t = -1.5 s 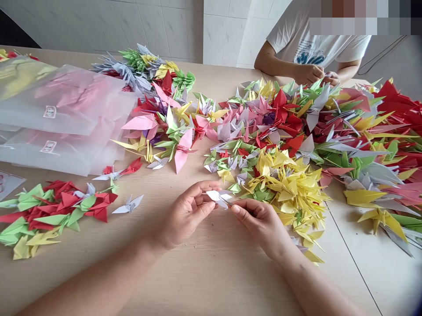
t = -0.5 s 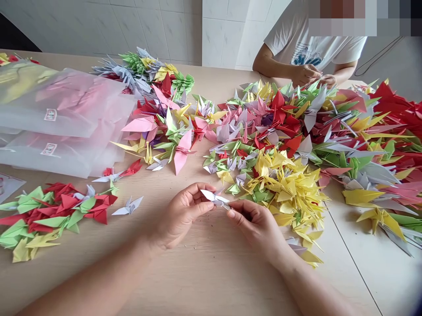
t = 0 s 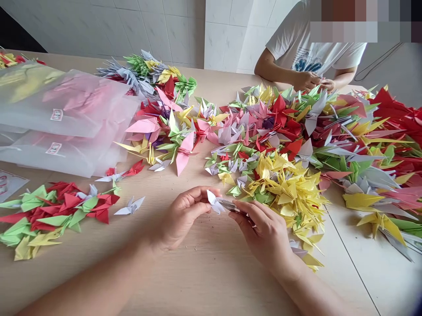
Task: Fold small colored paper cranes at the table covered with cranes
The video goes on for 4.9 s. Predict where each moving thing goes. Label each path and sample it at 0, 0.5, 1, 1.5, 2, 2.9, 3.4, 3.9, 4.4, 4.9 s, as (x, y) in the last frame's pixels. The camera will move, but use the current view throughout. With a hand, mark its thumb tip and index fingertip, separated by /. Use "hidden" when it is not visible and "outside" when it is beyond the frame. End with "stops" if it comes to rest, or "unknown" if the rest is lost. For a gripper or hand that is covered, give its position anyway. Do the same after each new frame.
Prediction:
small metal thread snips: (232, 207) (228, 208) (226, 209) (227, 210) (227, 211) (238, 215) (240, 217) (237, 215) (236, 215) (240, 216)
right hand: (233, 213)/(233, 206) (231, 214)/(230, 207) (231, 214)/(230, 209) stops

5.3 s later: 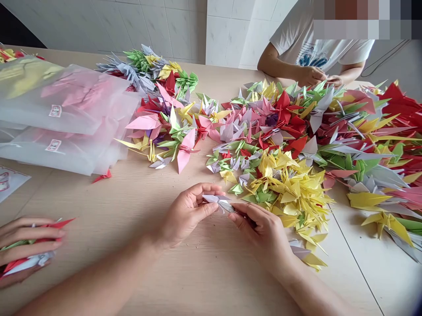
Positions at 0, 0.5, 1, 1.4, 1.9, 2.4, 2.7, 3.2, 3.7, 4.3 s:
small metal thread snips: (243, 216) (243, 216) (244, 216) (244, 215) (243, 215) (243, 215) (244, 215) (245, 215) (243, 215) (255, 205)
right hand: (233, 214)/(229, 210) (233, 213)/(229, 209) (232, 213)/(227, 208) (234, 211)/(229, 208) (231, 212)/(228, 212) (231, 213)/(228, 212) (232, 213)/(228, 211) (232, 213)/(227, 211) (230, 212)/(227, 211) (242, 203)/(242, 196)

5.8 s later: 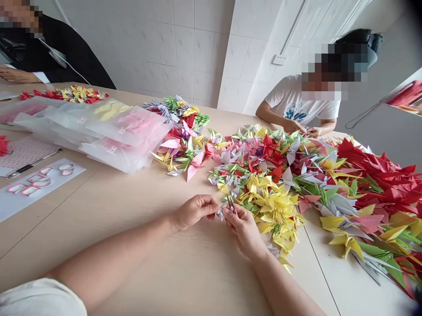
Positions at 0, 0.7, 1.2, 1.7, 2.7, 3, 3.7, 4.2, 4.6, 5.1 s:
pale lavender paper crane: (220, 213) (223, 210) (220, 211) (219, 210) (217, 205) (161, 190) (115, 185) stops
small metal thread snips: (232, 205) (234, 201) (233, 202) (232, 204) (235, 202) (221, 212) (243, 204) (250, 201) (248, 206) (243, 204)
left hand: (221, 206)/(219, 215) (220, 206)/(218, 214) (216, 203)/(214, 210) (215, 200)/(213, 207) (214, 195)/(210, 203) (164, 190)/(162, 193) (210, 180)/(204, 174) (230, 206)/(234, 198) (216, 205)/(216, 201) (220, 206)/(226, 201)
right hand: (225, 207)/(232, 220) (226, 206)/(229, 218) (225, 207)/(229, 218) (224, 207)/(230, 219) (227, 203)/(234, 217) (216, 214)/(223, 222) (239, 201)/(234, 210) (246, 201)/(242, 211) (242, 203)/(241, 214) (238, 202)/(234, 208)

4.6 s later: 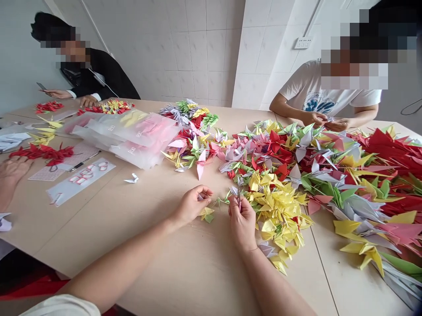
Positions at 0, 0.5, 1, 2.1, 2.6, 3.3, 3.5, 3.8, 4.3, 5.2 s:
small metal thread snips: (239, 201) (235, 199) (228, 202) (222, 202) stops
light green paper crane: hidden (220, 199) (214, 202) (210, 208) (213, 206) (211, 205) (210, 208) stops
left hand: (212, 199)/(213, 195) (216, 200)/(222, 196) (209, 200)/(211, 196) (209, 205)/(208, 207) (209, 206)/(210, 208) (207, 207)/(208, 211) (208, 207)/(207, 211) (208, 206)/(205, 207) (207, 206)/(213, 207) (212, 208)/(213, 206)
right hand: (233, 197)/(232, 208) (230, 196)/(227, 202) (220, 201)/(220, 209) (214, 205)/(219, 215) (211, 207)/(214, 210) (212, 205)/(216, 206) stops

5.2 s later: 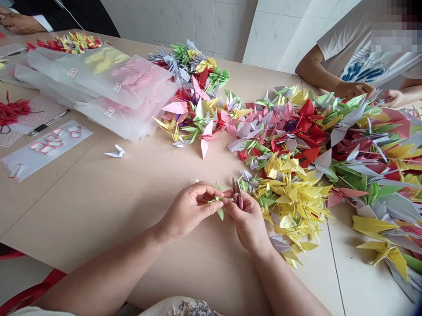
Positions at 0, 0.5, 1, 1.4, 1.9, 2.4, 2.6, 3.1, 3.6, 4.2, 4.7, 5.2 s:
small metal thread snips: (237, 194) (238, 194) (240, 193) (238, 194) (238, 193) (240, 192) (240, 191) (245, 188) (219, 194) stops
light green paper crane: (219, 202) (218, 201) (221, 198) (218, 199) (217, 200) (217, 199) (216, 199) (210, 188) (207, 185) (211, 187) stops
left hand: (224, 203)/(224, 200) (222, 203)/(222, 196) (223, 200)/(217, 201) (219, 197)/(218, 202) (222, 201)/(225, 195) (220, 203)/(223, 191) (220, 202)/(223, 191) (215, 193)/(219, 181) (209, 188)/(214, 176) (212, 190)/(215, 178) (210, 190)/(216, 180) (210, 191)/(217, 180)
right hand: (224, 198)/(224, 198) (223, 198)/(224, 197) (225, 197)/(226, 198) (223, 198)/(224, 200) (224, 197)/(223, 199) (228, 195)/(226, 196) (229, 195)/(227, 197) (236, 195)/(231, 191) (217, 203)/(211, 204) (215, 202)/(213, 216) (215, 200)/(216, 216) (219, 198)/(210, 213)

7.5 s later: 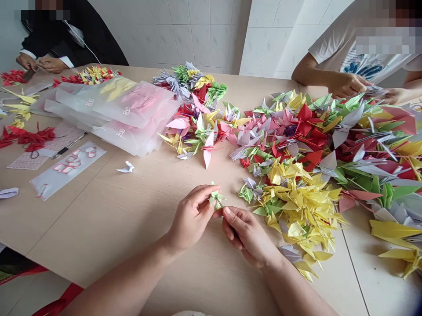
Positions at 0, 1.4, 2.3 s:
small metal thread snips: (221, 205) (244, 205) (249, 197)
light green paper crane: (216, 198) (220, 203) (148, 165)
left hand: (216, 201)/(221, 188) (221, 205)/(224, 194) (157, 167)/(154, 156)
right hand: (224, 207)/(215, 222) (229, 205)/(231, 200) (239, 198)/(239, 204)

